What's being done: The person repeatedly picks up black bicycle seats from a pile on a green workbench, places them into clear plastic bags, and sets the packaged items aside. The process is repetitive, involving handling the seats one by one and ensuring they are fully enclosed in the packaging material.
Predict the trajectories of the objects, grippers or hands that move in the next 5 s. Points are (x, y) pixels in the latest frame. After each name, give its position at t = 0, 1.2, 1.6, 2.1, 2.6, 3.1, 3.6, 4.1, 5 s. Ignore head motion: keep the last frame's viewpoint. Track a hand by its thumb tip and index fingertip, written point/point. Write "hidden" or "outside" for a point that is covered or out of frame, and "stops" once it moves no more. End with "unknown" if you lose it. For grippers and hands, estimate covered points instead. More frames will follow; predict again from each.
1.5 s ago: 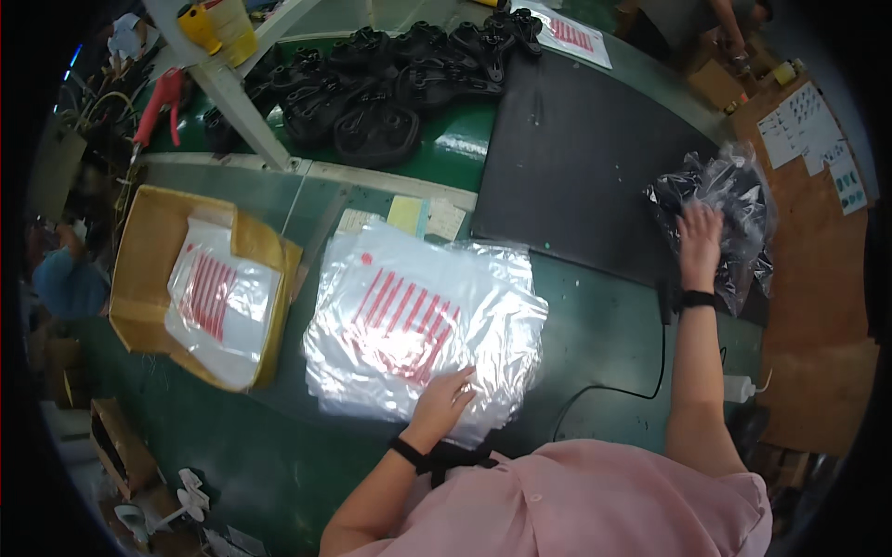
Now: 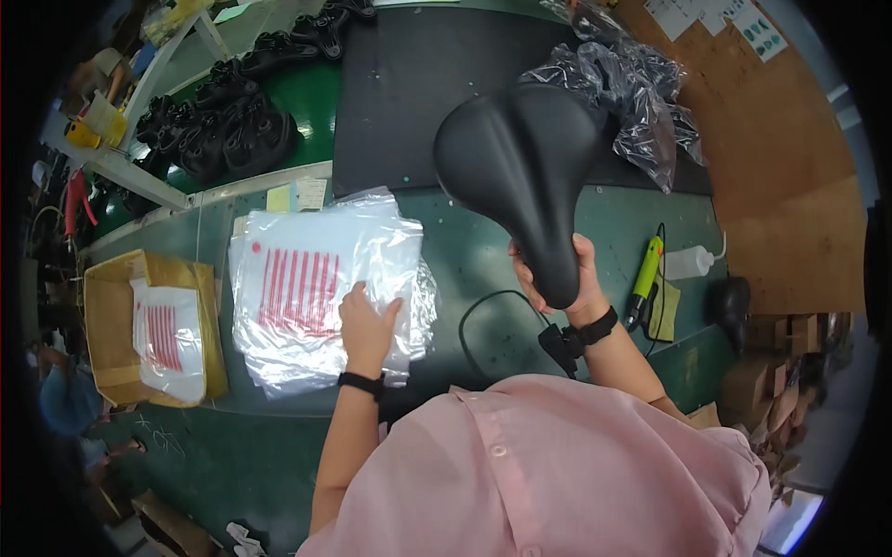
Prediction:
black bicycle seat: (527, 170) (444, 239) (378, 294) (357, 302) (417, 249) (556, 90) (566, 101) stops
black bicycle seat: (259, 136) (259, 136) (259, 136) (259, 136) (259, 136) (259, 136) (295, 132) (452, 217) (428, 230)
clear plastic bag with red print: (328, 290) (321, 292) (317, 292) (310, 306) (436, 254) (559, 86) (566, 98) stops
left hand: (394, 305)/(363, 284) (385, 309)/(377, 314) (331, 321)/(336, 329) (380, 334)/(383, 335) (557, 383)/(570, 365) (384, 344)/(383, 336) (383, 347)/(384, 340) (375, 334)/(374, 329) (403, 326)/(396, 312)
right hand: (580, 232)/(513, 248) (473, 316)/(475, 277) (434, 330)/(429, 298) (433, 325)/(421, 304) (442, 307)/(446, 288) (557, 82)/(540, 85) (329, 117)/(339, 119) (507, 267)/(500, 231) (451, 281)/(457, 262)

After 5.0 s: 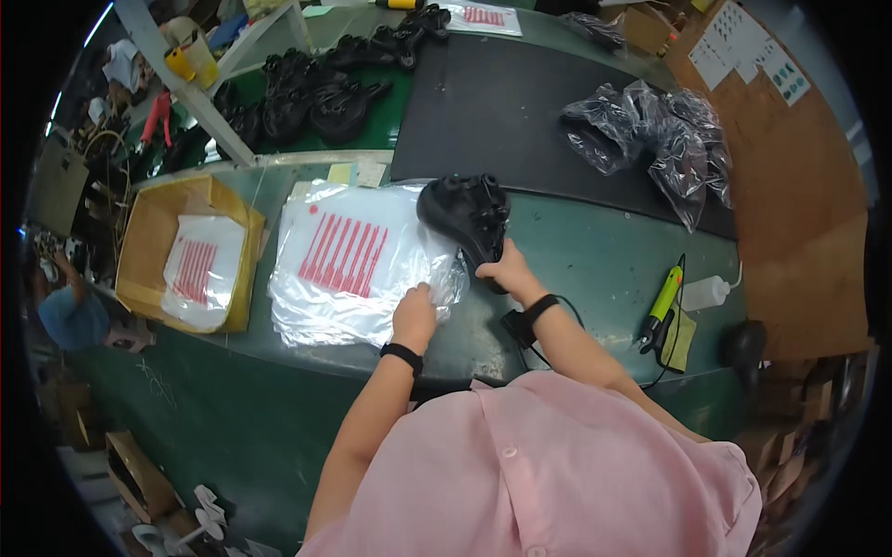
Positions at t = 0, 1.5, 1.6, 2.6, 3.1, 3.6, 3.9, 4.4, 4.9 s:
black bicycle seat: (467, 217) (499, 293) (498, 293) (498, 287) (497, 289) (503, 287) (500, 289) (498, 284) (534, 264)
left hand: (428, 306)/(424, 292) (467, 253)/(467, 250) (468, 254)/(467, 251) (467, 254)/(465, 252) (481, 268)/(466, 255) (501, 289)/(468, 248) (495, 278)/(473, 256) (445, 249)/(443, 253) (435, 306)/(423, 287)
right hand: (480, 267)/(487, 255) (509, 311)/(533, 294) (508, 310)/(533, 294) (506, 300)/(531, 262) (467, 270)/(504, 234) (520, 303)/(540, 290) (500, 293)/(535, 288) (510, 300)/(535, 258) (557, 320)/(567, 276)

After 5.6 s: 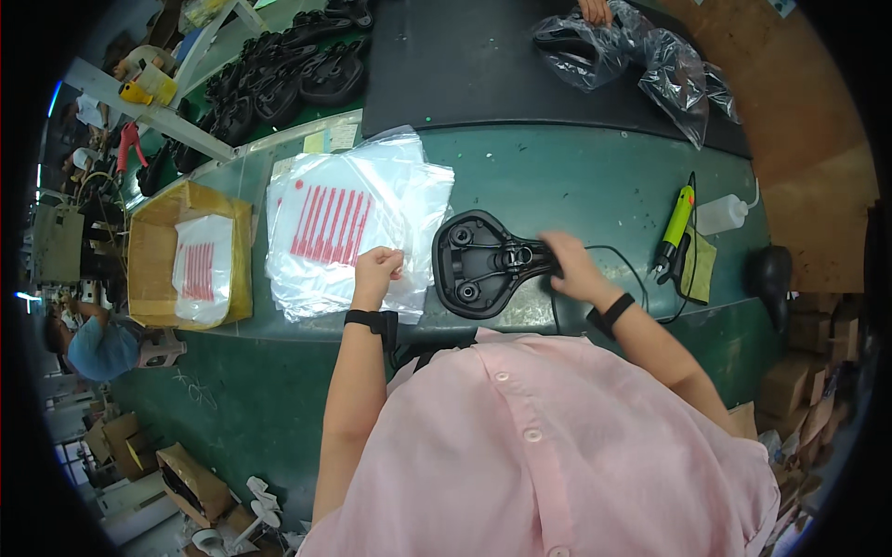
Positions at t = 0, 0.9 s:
black bicycle seat: (488, 263) (392, 220)
left hand: (403, 253)/(399, 261) (365, 237)/(370, 238)
right hand: (553, 274)/(543, 240) (452, 263)/(451, 225)

